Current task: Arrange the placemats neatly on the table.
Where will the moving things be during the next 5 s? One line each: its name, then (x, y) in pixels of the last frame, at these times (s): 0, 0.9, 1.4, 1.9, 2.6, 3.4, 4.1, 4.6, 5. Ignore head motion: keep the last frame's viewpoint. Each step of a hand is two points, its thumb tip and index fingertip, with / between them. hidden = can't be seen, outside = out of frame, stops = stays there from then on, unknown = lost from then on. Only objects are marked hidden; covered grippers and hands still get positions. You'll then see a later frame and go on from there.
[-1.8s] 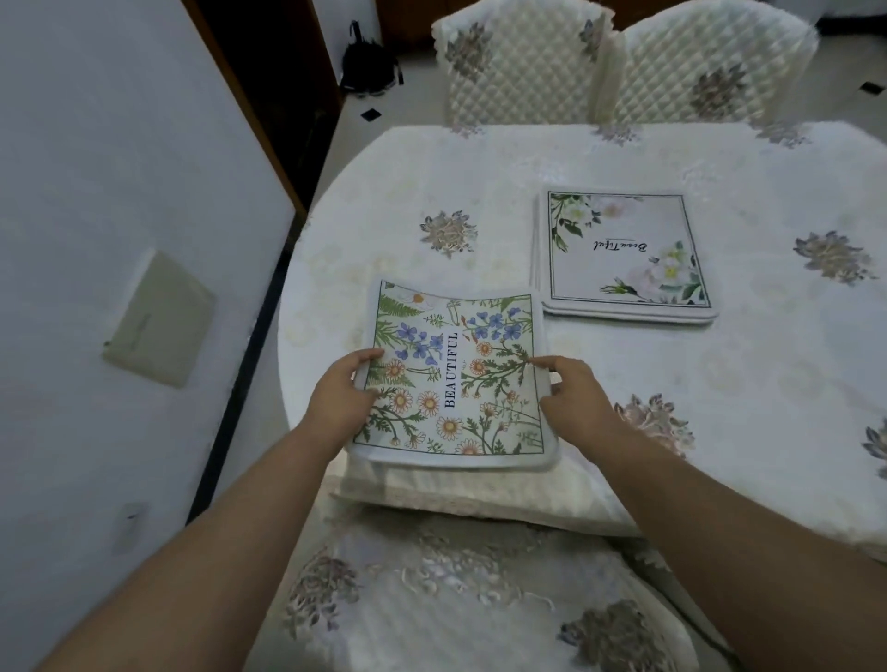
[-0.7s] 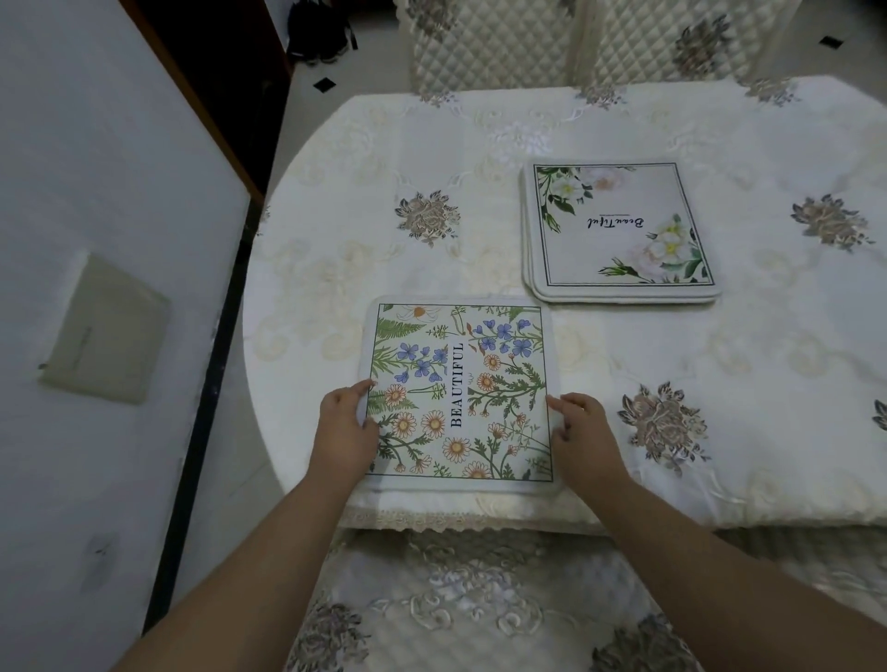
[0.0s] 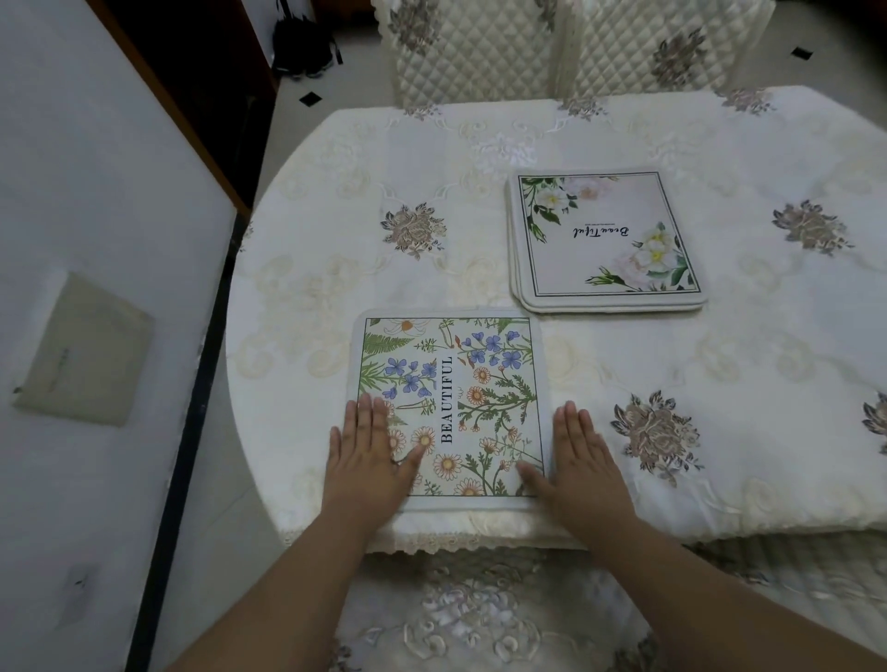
white placemat with corner flowers and script: (606, 234) (606, 234) (604, 235) (629, 246) (850, 324) (880, 410) (823, 397) stops
left hand: (418, 443)/(374, 397) (459, 356)/(398, 316) (557, 277)/(527, 265) (594, 272)/(597, 257) (799, 377)/(808, 340) (816, 477)/(835, 442) (760, 467)/(742, 418) outside/(872, 442) (850, 496)/(803, 442)
right hand: (524, 459)/(566, 408) (535, 337)/(538, 322) (667, 287)/(670, 284) (724, 289)/(712, 271) outside outside outside outside outside

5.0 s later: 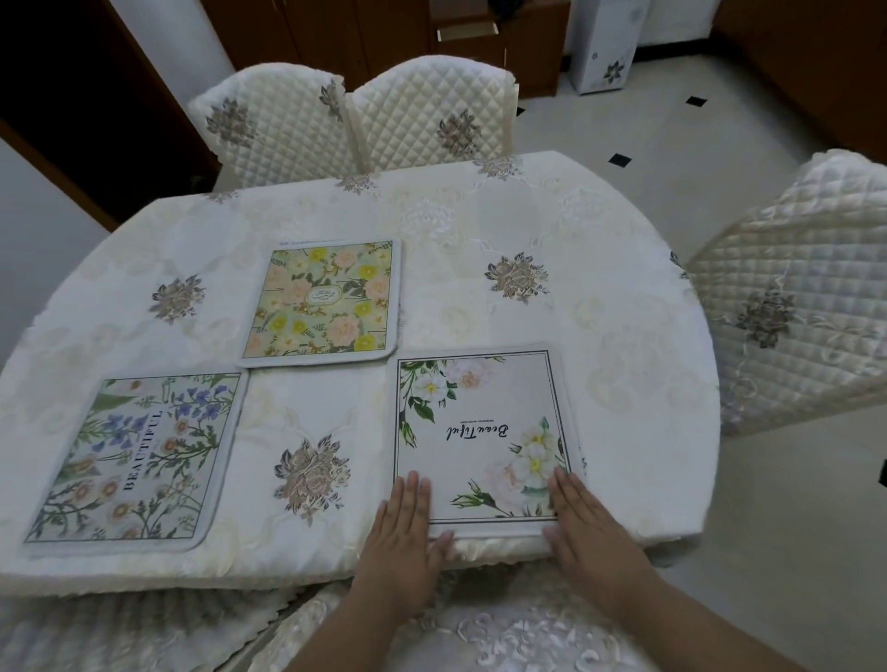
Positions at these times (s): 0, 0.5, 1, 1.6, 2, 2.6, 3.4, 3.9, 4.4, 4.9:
yellow-green floral placemat: (323, 299) (323, 299) (323, 299) (323, 299) (332, 302) (388, 342) (563, 344) (727, 313) (873, 245) (863, 173)
left hand: (445, 529)/(419, 479) (465, 394)/(444, 352) (417, 380)/(395, 348) (324, 338)/(325, 333) (277, 344)/(251, 328) (315, 377)/(291, 359) (496, 386)/(502, 328) (689, 348)/(707, 285) (881, 284)/outside (860, 197)/(860, 149)
right hand: (549, 526)/(555, 476) (491, 381)/(505, 355) (503, 382)/(520, 344) (430, 351)/(443, 328) (370, 329)/(381, 320) (426, 364)/(417, 335) (716, 405)/(725, 329) outside outside outside

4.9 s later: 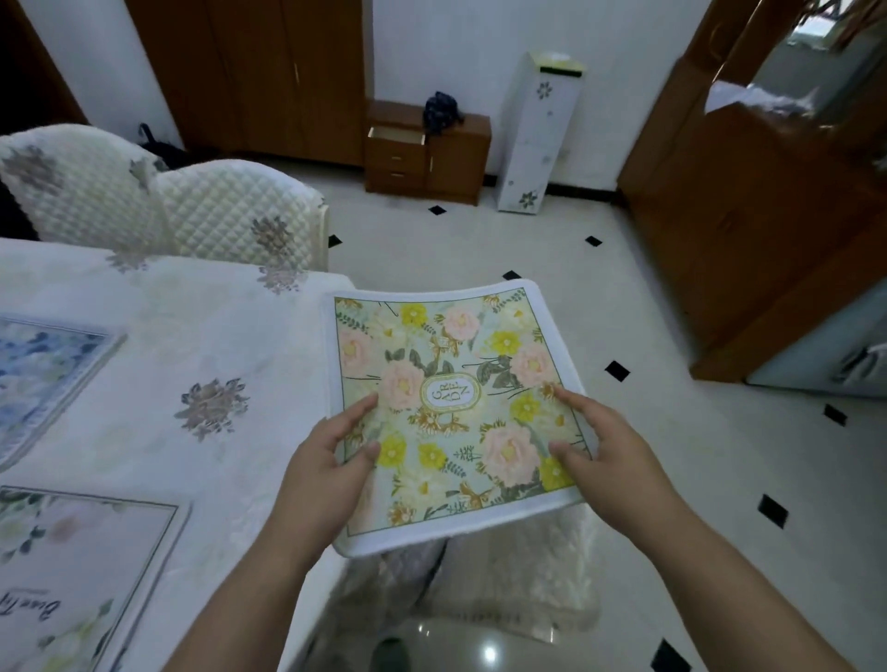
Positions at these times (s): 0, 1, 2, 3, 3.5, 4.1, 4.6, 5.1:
yellow-green floral placemat: (450, 399) (357, 410) (291, 413) stops
left hand: (378, 439)/(379, 393) (349, 507)/(318, 474) (322, 510)/(289, 495) (296, 430)/(245, 449) (253, 431)/(192, 477) (371, 334)/(336, 337) (459, 219)/(435, 217) (424, 157)/(405, 158)
right hand: (557, 439)/(556, 387) (442, 354)/(400, 343) (363, 367)/(328, 357) (313, 373)/(288, 359) (279, 365)/(258, 344) (377, 252)/(351, 244) (489, 191)/(472, 183) (456, 140)/(441, 136)

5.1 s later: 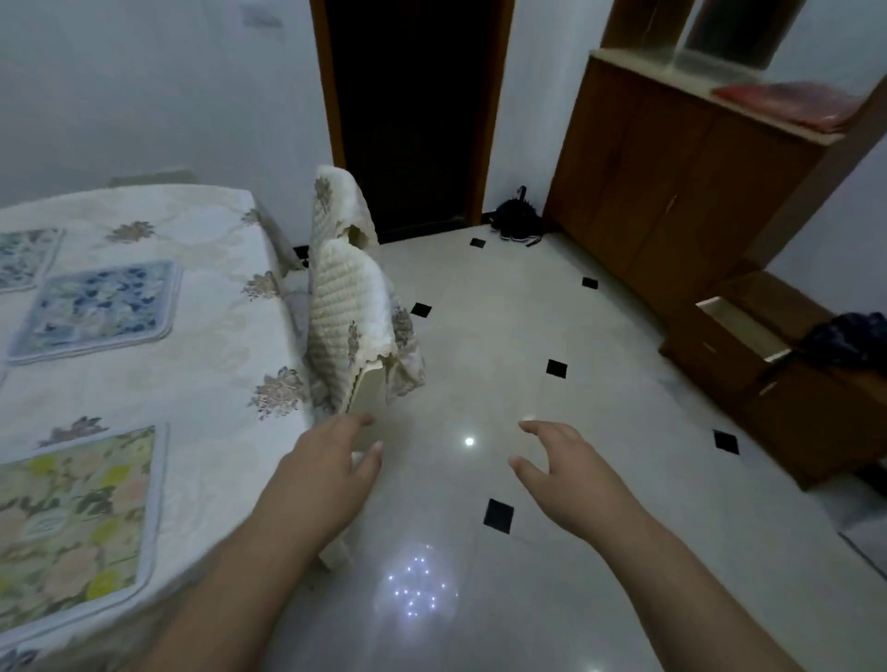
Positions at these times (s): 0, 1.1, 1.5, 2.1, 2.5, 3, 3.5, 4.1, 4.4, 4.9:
blue floral placemat with text border: (97, 309) (97, 309) (97, 309) (97, 309) (108, 309) (104, 291) (120, 285) (173, 321) (209, 348) (210, 358)
pink floral placemat: hidden hidden hidden hidden hidden (168, 297) (182, 293) (122, 281) stops
left hand: (378, 443)/(373, 416) (308, 229)/(293, 228) (256, 243)/(234, 249) (171, 279)/(147, 289) (147, 301)/(125, 323) (124, 299)/(106, 308) (137, 298)/(130, 304) (197, 341)/(193, 349) (247, 374)/(244, 378) (241, 383)/(235, 385)
right hand: (515, 455)/(523, 421) (373, 203)/(364, 195) (290, 192)/(272, 188) (195, 234)/(182, 235) (154, 265)/(145, 270) (147, 244)/(126, 239) (171, 244)/(155, 244) (207, 270)/(186, 270) (241, 296)/(220, 297) (181, 303)/(166, 309)

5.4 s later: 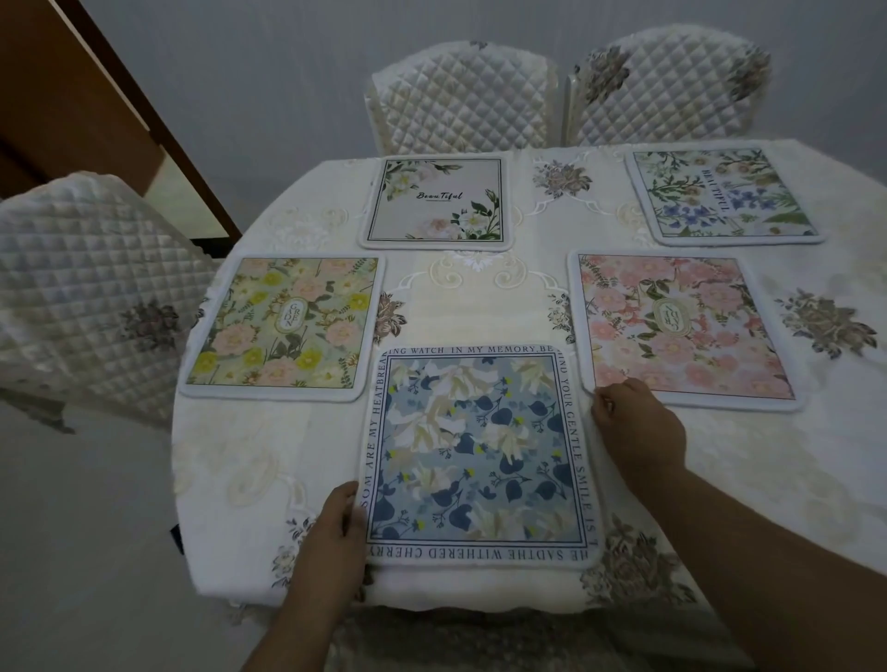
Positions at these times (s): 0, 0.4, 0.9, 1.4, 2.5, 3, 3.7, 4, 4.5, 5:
pink floral placemat: (678, 323) (677, 320) (677, 320) (677, 320) (752, 340) (850, 471) (840, 458) stops
left hand: (359, 500)/(365, 482) (387, 500)/(362, 448) (428, 484)/(394, 437) (472, 379)/(445, 341) (683, 387)/(673, 348) (779, 546)/(743, 486) (832, 551)/(816, 492) (848, 556)/(820, 493) (806, 404)/(767, 362) (760, 389)/(700, 349)
right hand: (602, 397)/(602, 404) (528, 420)/(532, 389) (516, 469)/(545, 421) (507, 373)/(527, 337) (875, 394)/(845, 372) outside outside outside (817, 396)/(803, 367) (836, 390)/(850, 351)

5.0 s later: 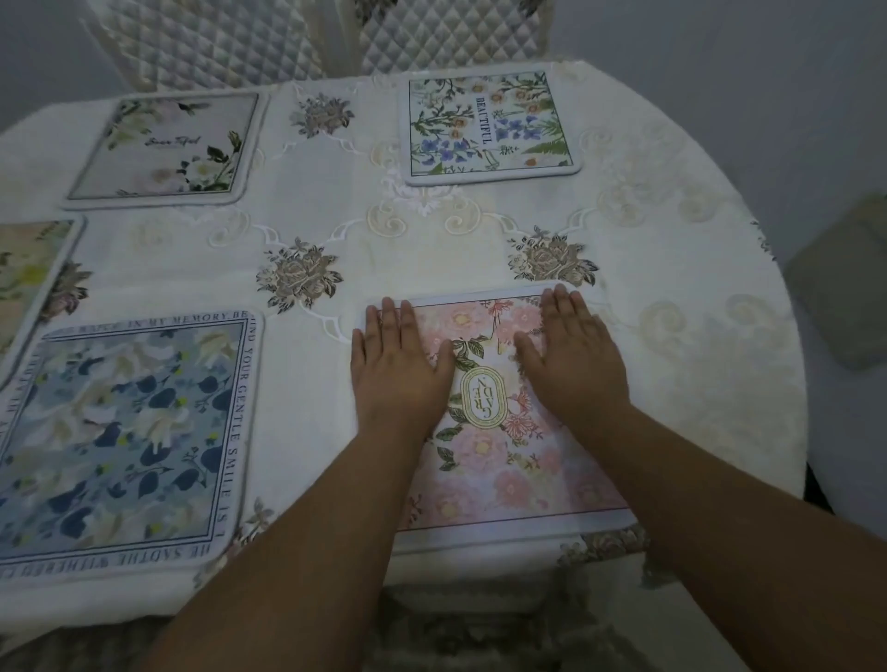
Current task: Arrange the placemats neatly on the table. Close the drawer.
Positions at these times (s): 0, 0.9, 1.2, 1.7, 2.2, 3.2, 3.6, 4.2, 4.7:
left hand: (445, 341)/(399, 302) (540, 597)/(460, 446) unknown
right hand: (524, 335)/(554, 291) (695, 551)/(716, 417) outside/(819, 595) unknown

